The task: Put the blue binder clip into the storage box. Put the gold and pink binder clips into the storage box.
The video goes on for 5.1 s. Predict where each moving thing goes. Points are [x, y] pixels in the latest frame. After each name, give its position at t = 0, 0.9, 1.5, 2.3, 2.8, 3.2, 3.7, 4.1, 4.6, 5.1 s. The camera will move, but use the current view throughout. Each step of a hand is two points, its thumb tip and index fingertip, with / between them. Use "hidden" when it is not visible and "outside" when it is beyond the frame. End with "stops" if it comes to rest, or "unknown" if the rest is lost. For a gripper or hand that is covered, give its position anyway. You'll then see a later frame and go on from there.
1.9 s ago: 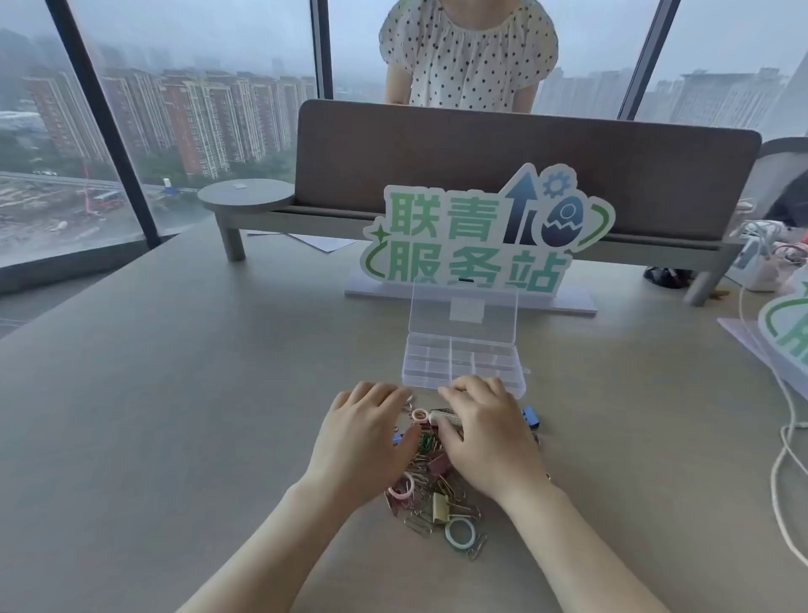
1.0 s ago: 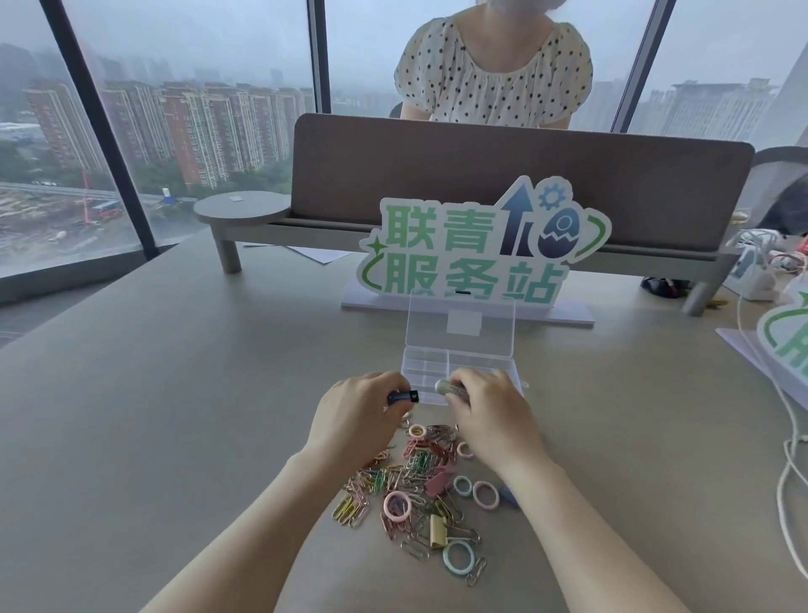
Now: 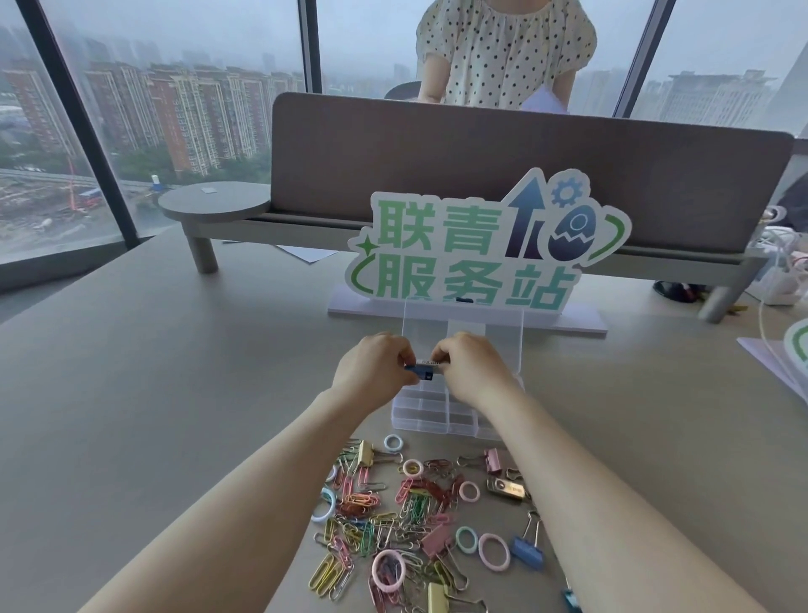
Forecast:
small gold binder clip: [366, 454] [366, 454] [363, 453] [358, 451] [436, 377] [451, 369] [455, 373] [455, 378] [456, 385] [456, 385]
small pink binder clip: [492, 460] [492, 460] [492, 460] [501, 465] [522, 381] [511, 376] [509, 386] [516, 388] stops
left hand: [417, 373]/[411, 363] [405, 368]/[408, 359] [392, 412]/[401, 406] [365, 452]/[372, 434] [434, 377]/[437, 363] [454, 366]/[454, 353] [455, 372]/[460, 356] [460, 373]/[464, 361] [499, 482]/[500, 484] [561, 564]/[517, 527]
right hand: [446, 362]/[434, 361] [449, 357]/[433, 351] [493, 407]/[473, 408] [497, 467]/[488, 448] [520, 378]/[513, 378] [510, 374]/[504, 376] [505, 380]/[501, 363] [519, 381]/[508, 379] [544, 463]/[525, 447] [549, 483]/[533, 464]

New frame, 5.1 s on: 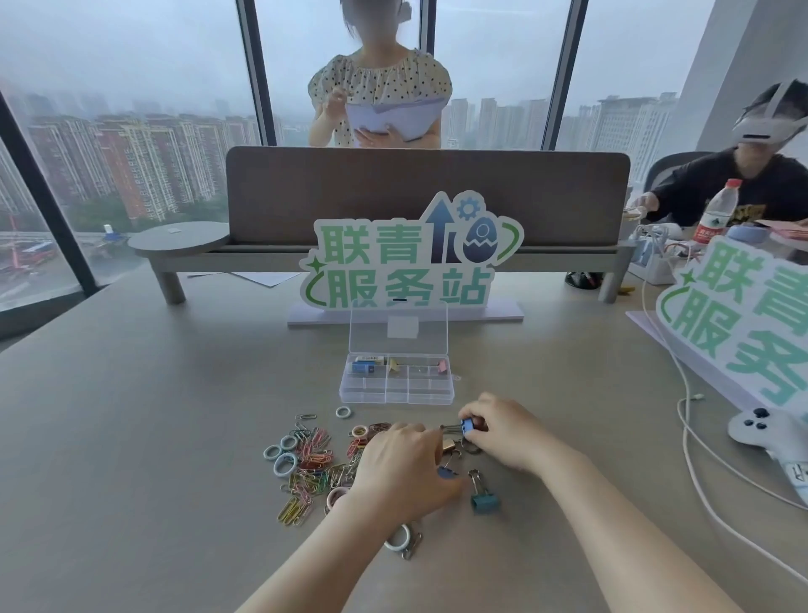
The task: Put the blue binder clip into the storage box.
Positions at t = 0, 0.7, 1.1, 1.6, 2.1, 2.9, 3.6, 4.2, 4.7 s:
blue binder clip: [468, 426] [466, 428] [457, 388] [437, 352] [434, 358] stops
blue binder clip: [446, 473] [411, 421] [399, 391] [397, 358] [403, 359] [404, 359] [402, 365] stops
teal binder clip: [484, 502] [484, 502] [484, 502] [484, 502] [484, 502] [484, 502] [484, 502] [484, 491] [468, 437]
large pink binder clip: [377, 475] [377, 475] [377, 475] [377, 475] [377, 475] [377, 475] [377, 475] [374, 483] [378, 435]
left hand: [466, 474]/[437, 457] [416, 422]/[405, 415] [401, 388]/[392, 386] [398, 355]/[395, 348] [403, 355]/[403, 347] [399, 362]/[403, 358] [388, 470]/[402, 458] [378, 481]/[386, 476] [380, 433]/[385, 427]
right hand: [467, 429]/[457, 418] [465, 434]/[458, 420] [454, 394]/[451, 385] [434, 355]/[432, 350] [431, 358]/[428, 349] [441, 364]/[435, 365] [452, 446]/[477, 452] [482, 499]/[491, 489] [463, 445]/[464, 430]

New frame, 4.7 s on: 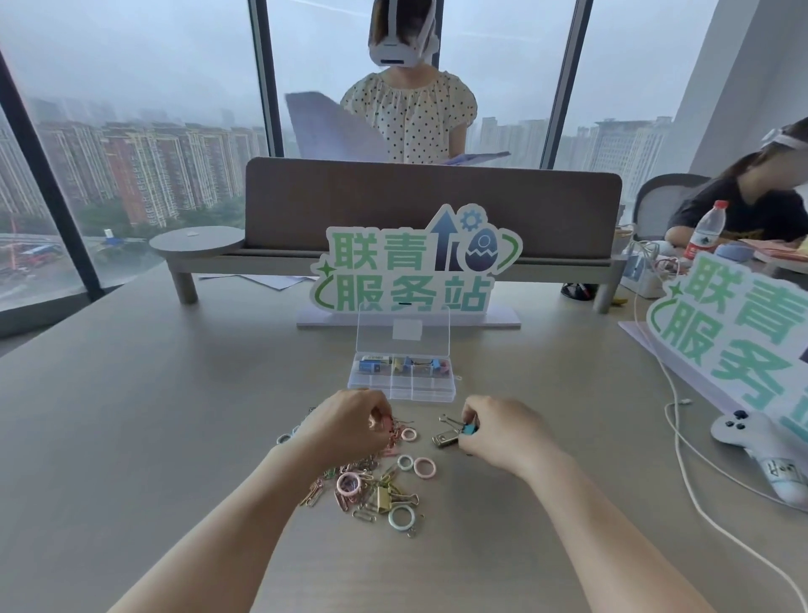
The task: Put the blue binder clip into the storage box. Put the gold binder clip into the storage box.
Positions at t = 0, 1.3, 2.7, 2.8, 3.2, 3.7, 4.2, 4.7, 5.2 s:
teal binder clip: [468, 428] [449, 367] [447, 379] stops
large pink binder clip: [385, 425] [416, 368] [418, 376] [418, 376] [418, 376] [418, 376] [418, 376] hidden hidden
large gold binder clip: [383, 499] [383, 499] [383, 499] [383, 499] [384, 494] [381, 461] [391, 376] [413, 362] [423, 367]
gold USB drive with key ring: [446, 439] [446, 439] [445, 438] [444, 438] [445, 442] [443, 411] [430, 351] [437, 371] [437, 380]
left hand: [387, 423]/[391, 419] [419, 367]/[419, 362] [397, 471]/[398, 464] [395, 484]/[397, 469] [389, 505]/[388, 485] [388, 467]/[385, 452] [394, 378]/[390, 374] [418, 363]/[413, 357] [427, 371]/[424, 360]
right hand: [464, 436]/[465, 423] [446, 375]/[441, 364] [450, 440]/[442, 426] [447, 442]/[440, 425] [443, 445]/[441, 438] [443, 413]/[444, 413] [431, 354]/[431, 355] [437, 373]/[438, 371] [436, 382]/[440, 379]

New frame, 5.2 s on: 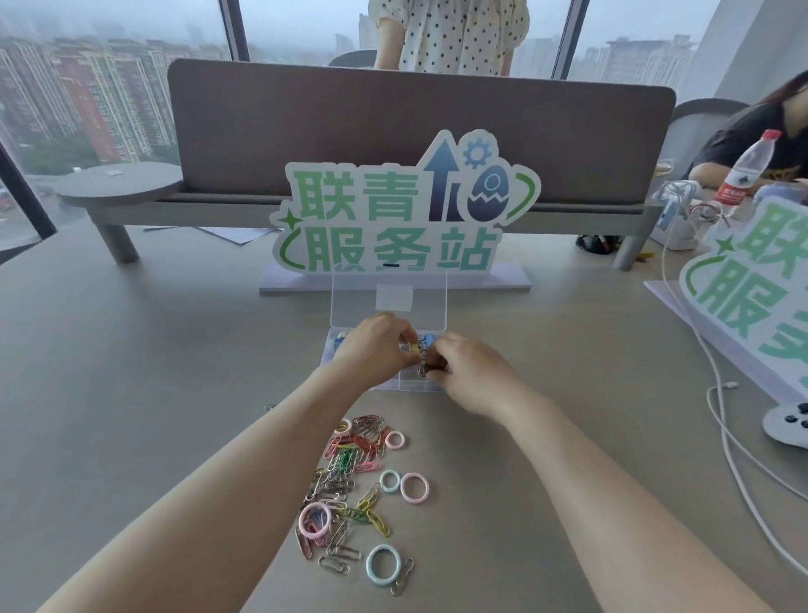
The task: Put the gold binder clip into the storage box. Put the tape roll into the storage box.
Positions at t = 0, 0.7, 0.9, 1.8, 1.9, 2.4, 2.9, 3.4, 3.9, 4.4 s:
large pink tape roll: [314, 521] [314, 521] [314, 521] [313, 527] [311, 525] [233, 478] [235, 477] [231, 473] hidden hidden
large pink tape roll: [414, 488] [414, 488] [414, 488] [411, 494] [411, 494] [374, 547] [376, 560] [375, 568] [376, 561] hidden
left hand: [419, 353]/[414, 338] [373, 377]/[383, 374] [354, 408]/[363, 409] [327, 541]/[306, 539] [321, 538]/[305, 536] [254, 484]/[244, 493] [257, 479]/[251, 481] [249, 472]/[246, 475] [242, 474]/[234, 481] [299, 419]/[297, 420]
right hand: [429, 369]/[434, 364] [423, 390]/[417, 395] [410, 431]/[409, 435] [406, 501]/[414, 511] [406, 503]/[414, 513] [373, 568]/[382, 574] [375, 579]/[390, 590] [379, 582]/[398, 600] [384, 577]/[398, 591] [377, 453]/[382, 459]

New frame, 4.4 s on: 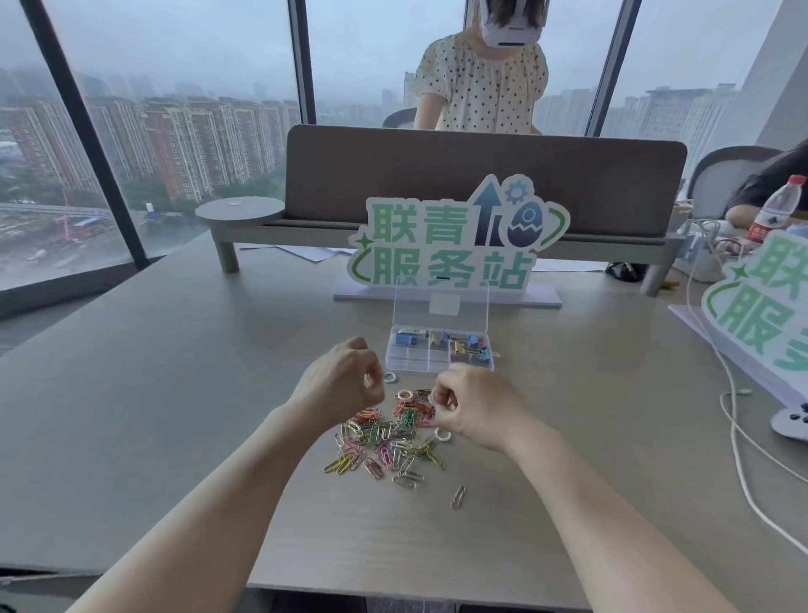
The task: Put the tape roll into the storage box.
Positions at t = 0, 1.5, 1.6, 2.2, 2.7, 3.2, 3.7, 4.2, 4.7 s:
left hand: [380, 377]/[378, 379] [429, 337]/[435, 340] [420, 338]/[430, 340] [408, 344]/[417, 345] [390, 355]/[399, 352] [390, 375]/[390, 380] [405, 381]/[402, 384] [411, 389]/[410, 390] [405, 391]/[406, 392]
right hand: [438, 405]/[442, 408] [444, 343]/[448, 343] [443, 343]/[445, 343] [446, 340]/[445, 346] [452, 349]/[441, 356] [445, 405]/[443, 406] [446, 421]/[447, 423] [450, 437]/[445, 438] [453, 441]/[447, 442]

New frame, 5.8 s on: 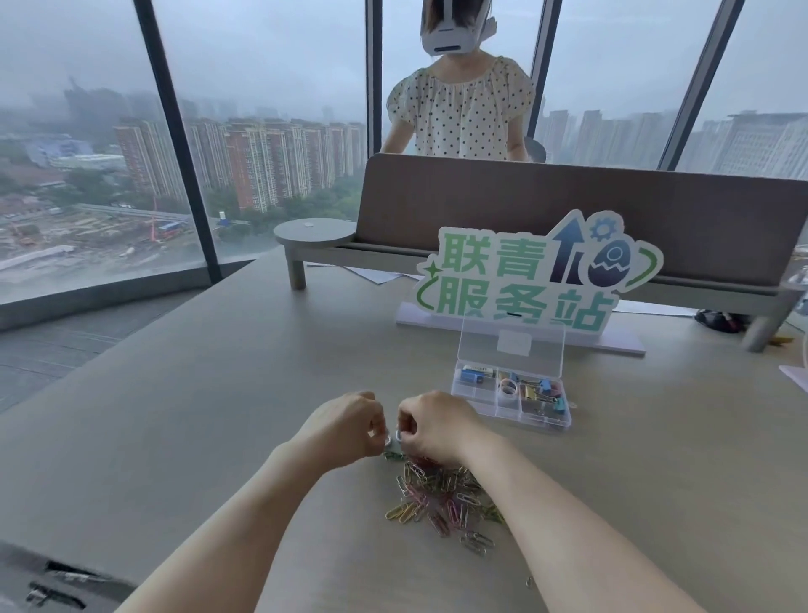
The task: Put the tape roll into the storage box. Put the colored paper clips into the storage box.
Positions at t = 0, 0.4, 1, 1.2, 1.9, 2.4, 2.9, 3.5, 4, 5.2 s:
bunch of colored paper clips: [438, 495] [438, 495] [438, 495] [438, 495] [438, 495] [438, 495] [438, 495] [438, 495] [452, 490] [450, 483]
left hand: [383, 434]/[382, 433] [386, 440]/[385, 437] [379, 440]/[377, 438] [383, 423]/[382, 423] [503, 393]/[500, 395] [509, 398]/[507, 400] [484, 395]/[490, 396] [473, 403]/[481, 401] [451, 439]/[460, 433] [444, 479]/[451, 480]
right hand: [400, 432]/[403, 430] [393, 434]/[400, 432] [390, 435]/[401, 435] [406, 426]/[406, 425] [523, 400]/[525, 398] [516, 399]/[524, 398] [512, 403]/[514, 405] [520, 401]/[512, 408] [487, 460]/[472, 428] [468, 476]/[459, 464]

